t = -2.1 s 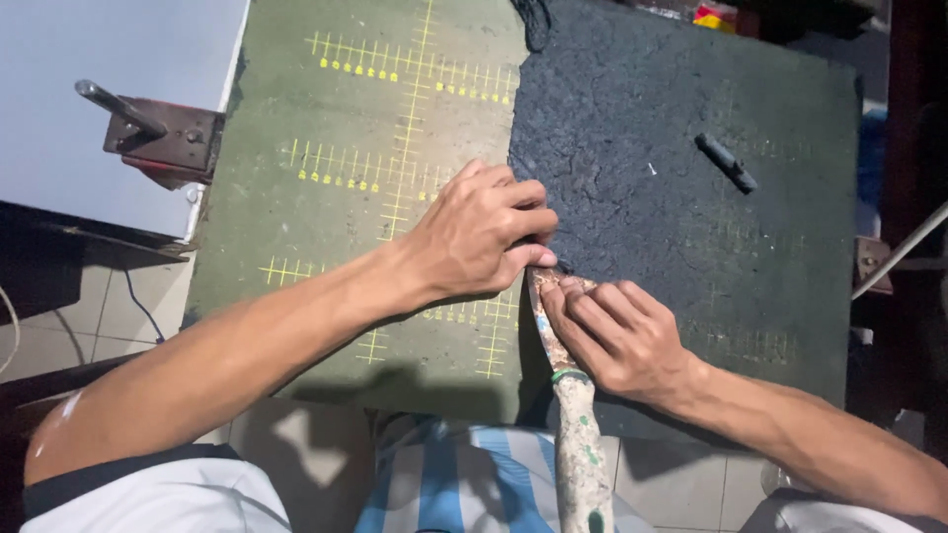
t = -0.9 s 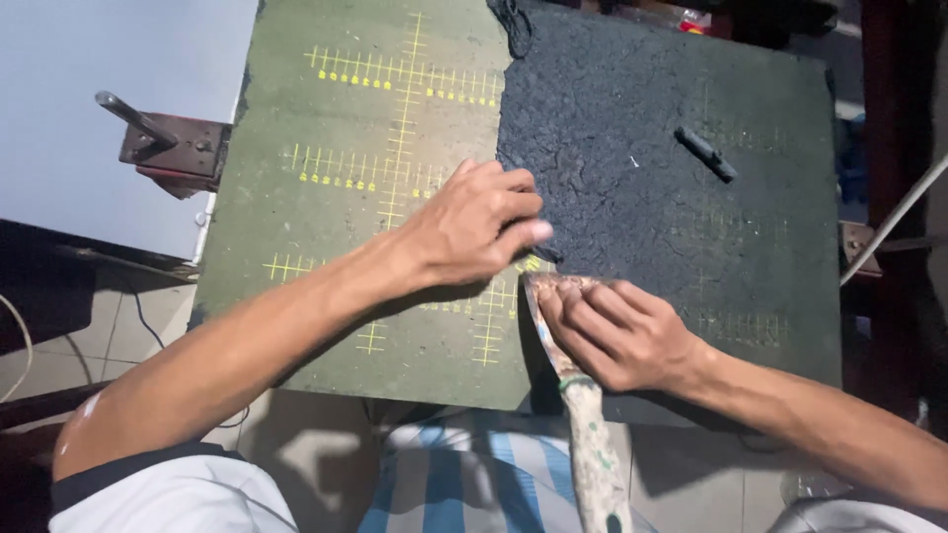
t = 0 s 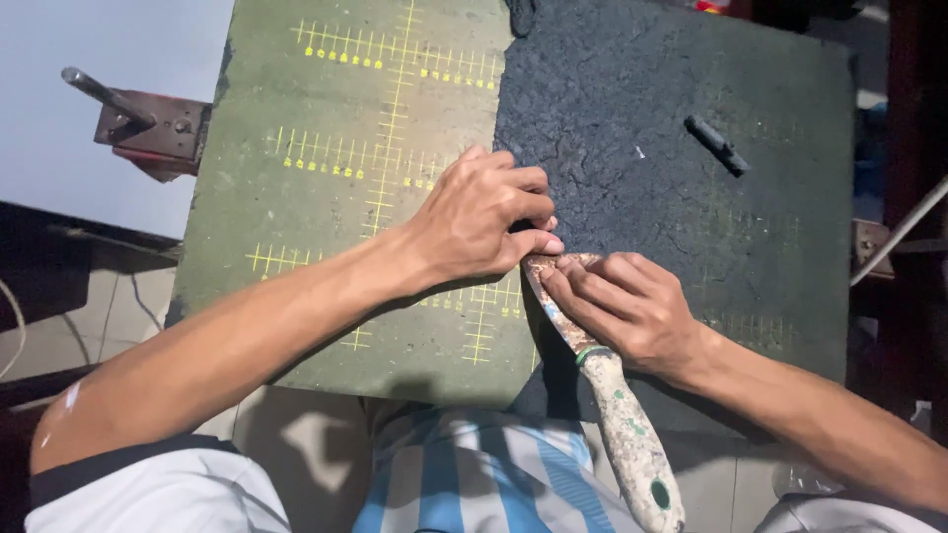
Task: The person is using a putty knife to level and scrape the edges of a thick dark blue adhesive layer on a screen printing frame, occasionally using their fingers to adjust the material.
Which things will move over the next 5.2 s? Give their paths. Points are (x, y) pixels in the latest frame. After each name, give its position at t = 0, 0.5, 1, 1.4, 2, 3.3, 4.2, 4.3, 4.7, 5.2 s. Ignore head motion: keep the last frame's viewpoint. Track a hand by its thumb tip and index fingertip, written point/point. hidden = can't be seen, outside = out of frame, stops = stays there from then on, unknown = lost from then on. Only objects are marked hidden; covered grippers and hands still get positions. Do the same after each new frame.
left hand: (554, 245)/(532, 233) (555, 239)/(532, 229) (556, 236)/(531, 226) (557, 236)/(531, 225) (556, 230)/(534, 220) (559, 229)/(535, 218) (561, 223)/(537, 214) stops
right hand: (557, 287)/(551, 284) (560, 281)/(553, 280) (562, 282)/(556, 277) (564, 288)/(553, 278) (570, 291)/(558, 282) (566, 284)/(556, 278) (560, 276)/(555, 271) (559, 265)/(555, 267) (555, 280)/(548, 273) (554, 280)/(548, 273)

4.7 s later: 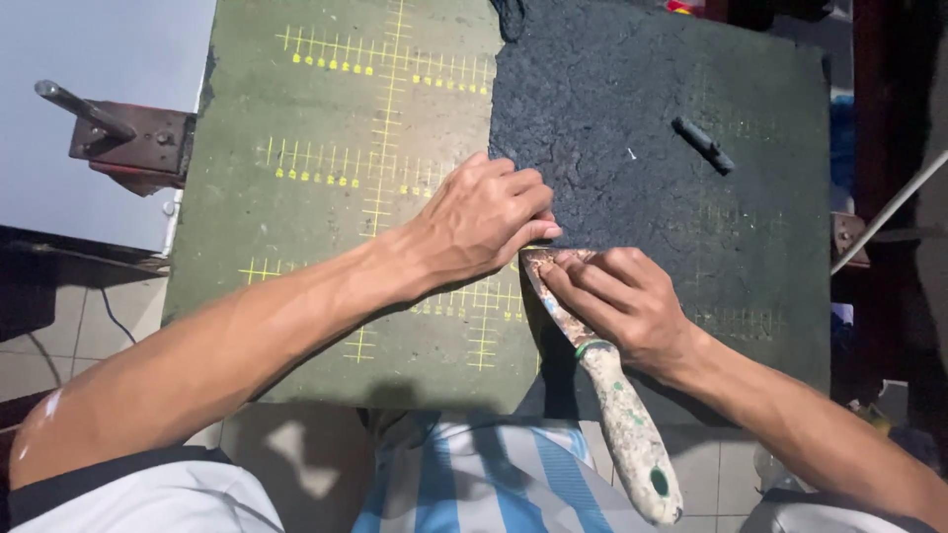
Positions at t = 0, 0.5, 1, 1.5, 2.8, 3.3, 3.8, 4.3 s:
paint-spattered putty knife with white and green handle: (606, 373) (602, 373) (613, 371) (780, 342) (648, 379) (526, 379) (495, 371) (498, 366)
left hand: (558, 228)/(538, 219) (557, 229)/(538, 217) (556, 225)/(539, 217) (546, 240)/(543, 216) (518, 306)/(566, 233) (491, 289)/(497, 275) (484, 275)/(490, 268) (470, 262)/(497, 263)
right hand: (557, 286)/(549, 278) (556, 285)/(549, 278) (565, 280)/(555, 275) (639, 259)/(641, 217) (594, 316)/(599, 271) (549, 310)/(540, 293) (550, 297)/(538, 277) (549, 293)/(528, 270)

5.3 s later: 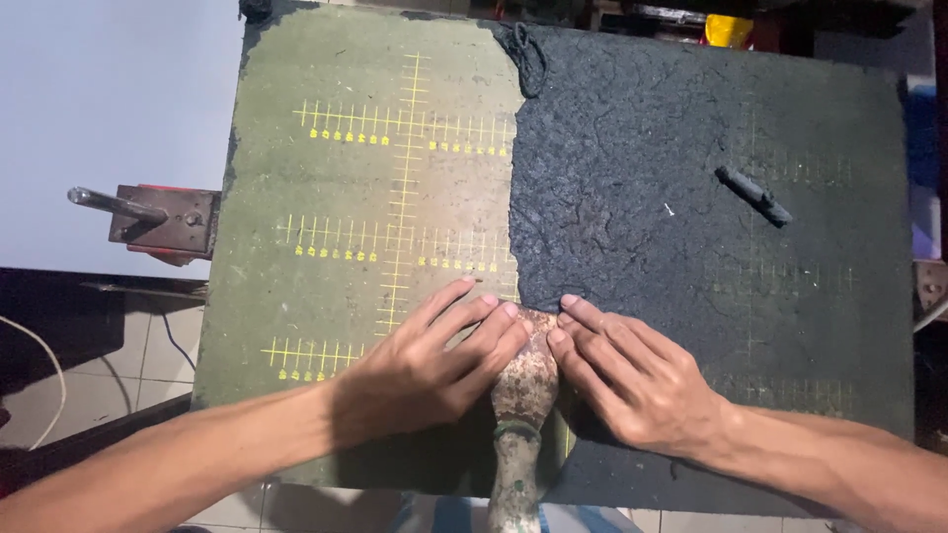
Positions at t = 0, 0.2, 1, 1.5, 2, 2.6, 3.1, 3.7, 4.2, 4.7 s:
paint-spattered putty knife with white and green handle: (517, 449) (523, 451) (529, 441) (533, 433) (527, 476) (523, 441) (530, 423) (552, 451) (517, 457) (524, 435)
left hand: (499, 348)/(525, 327) (493, 350)/(523, 335) (495, 337)/(527, 327) (511, 328)/(525, 323) (515, 364)/(524, 360) (520, 330)/(526, 327) (519, 319)/(531, 316) (531, 356)/(545, 348) (520, 349)/(522, 346) (520, 323)/(514, 330)
right hand: (561, 356)/(554, 337) (570, 360)/(557, 340) (573, 353)/(564, 339) (576, 345)/(568, 329) (576, 378)/(572, 371) (580, 350)/(571, 345) (577, 337)/(570, 335) (588, 348)/(577, 349) (582, 384)/(560, 356) (569, 353)/(559, 340)

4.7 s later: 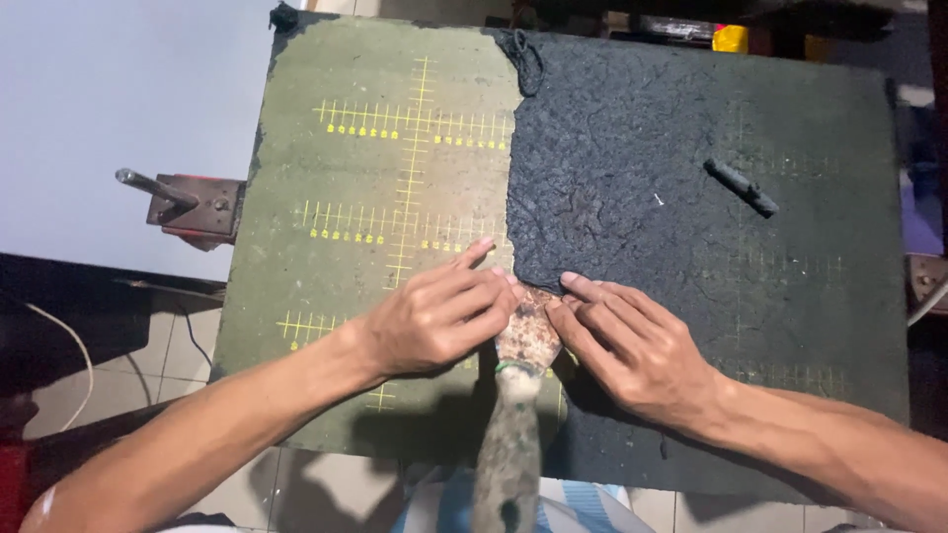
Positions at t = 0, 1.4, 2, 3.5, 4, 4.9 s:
paint-spattered putty knife with white and green handle: (515, 400) (503, 407) (497, 391) (531, 417) (577, 389) (533, 267)
left hand: (514, 297)/(509, 305) (513, 308)/(508, 313) (515, 294)/(518, 295) (521, 312)/(522, 313) (521, 305)/(526, 301) (550, 397)/(536, 383)
right hand: (558, 322)/(550, 313) (555, 334)/(546, 321) (548, 329)/(556, 321) (580, 328)/(572, 317) (594, 289)/(578, 282) (571, 370)/(570, 333)

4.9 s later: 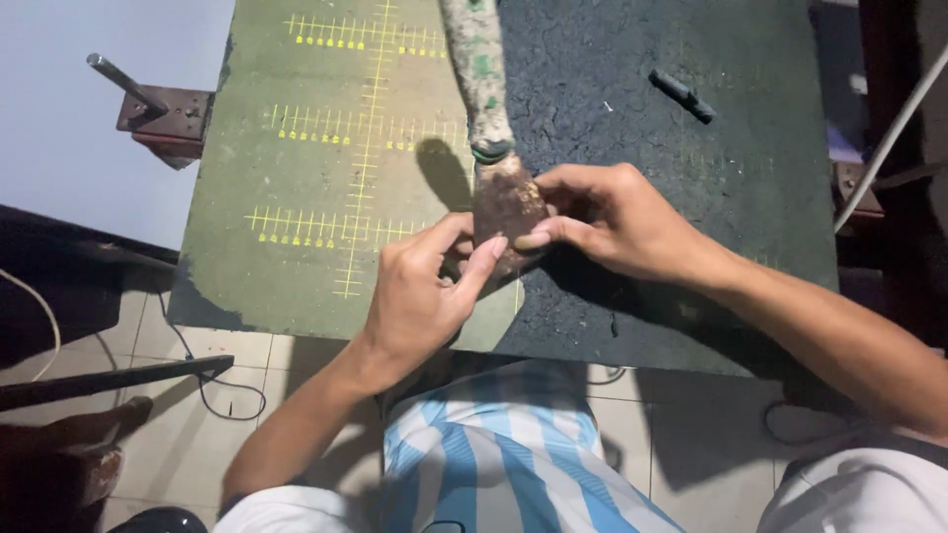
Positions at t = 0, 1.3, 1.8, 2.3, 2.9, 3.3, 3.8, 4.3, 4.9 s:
paint-spattered putty knife with white and green handle: (487, 126) (433, 179) (431, 179) (429, 177) (432, 180) (432, 182) (434, 177) (497, 201) (430, 220)
left hand: (505, 248)/(492, 240) (493, 268)/(462, 283) (488, 261)/(458, 279) (487, 258)/(457, 280) (492, 262)/(459, 289) (494, 260)/(463, 288) (500, 264)/(468, 277) (491, 269)/(486, 257) (492, 345)/(478, 350)
right hand: (526, 235)/(525, 202) (515, 238)/(488, 216) (513, 235)/(480, 201) (512, 233)/(480, 196) (518, 229)/(484, 197) (517, 227)/(485, 198) (518, 225)/(486, 192) (529, 260)/(522, 254) (501, 281)/(484, 257)

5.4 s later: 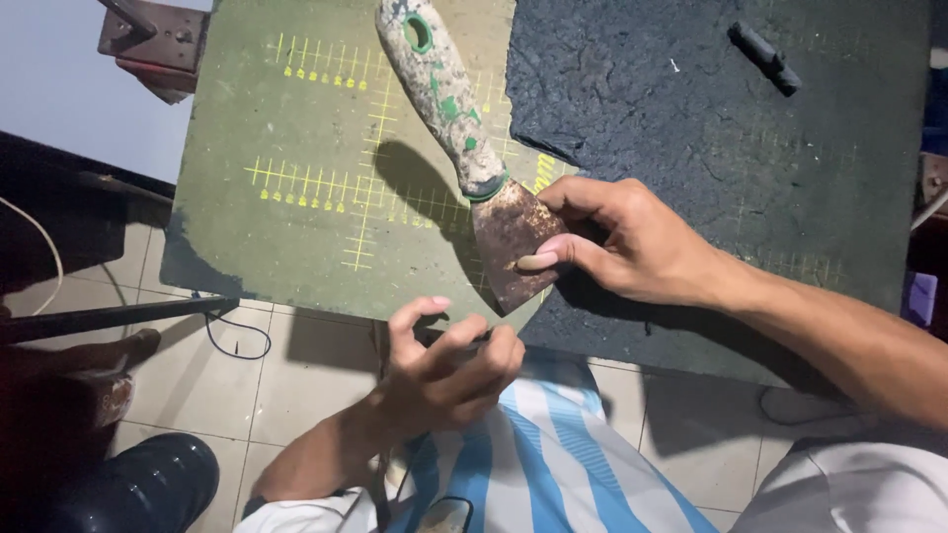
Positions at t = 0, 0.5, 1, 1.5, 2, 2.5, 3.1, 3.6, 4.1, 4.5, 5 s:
paint-spattered putty knife with white and green handle: (472, 157) (499, 117) (473, 167) (464, 180) (473, 162) (474, 161) (476, 158) (478, 159) (476, 165) stops
left hand: (503, 341)/(509, 350) (525, 325)/(498, 338) (492, 362)/(505, 352) (518, 351)/(497, 350) (505, 338)/(504, 346) (517, 357)/(498, 339) (518, 365)/(499, 352) (543, 390)/(513, 358) (517, 344)/(509, 353) (501, 342)/(513, 342) (562, 374)/(549, 363)
right hand: (540, 248)/(549, 232) (543, 235)/(549, 214) (539, 256)/(548, 249) (522, 274)/(514, 250) (527, 263)/(517, 247) (531, 260)/(550, 250) (533, 258)/(528, 241) (533, 261)/(537, 249) (535, 263)/(554, 253) (531, 268)/(535, 246) (536, 262)/(528, 244)

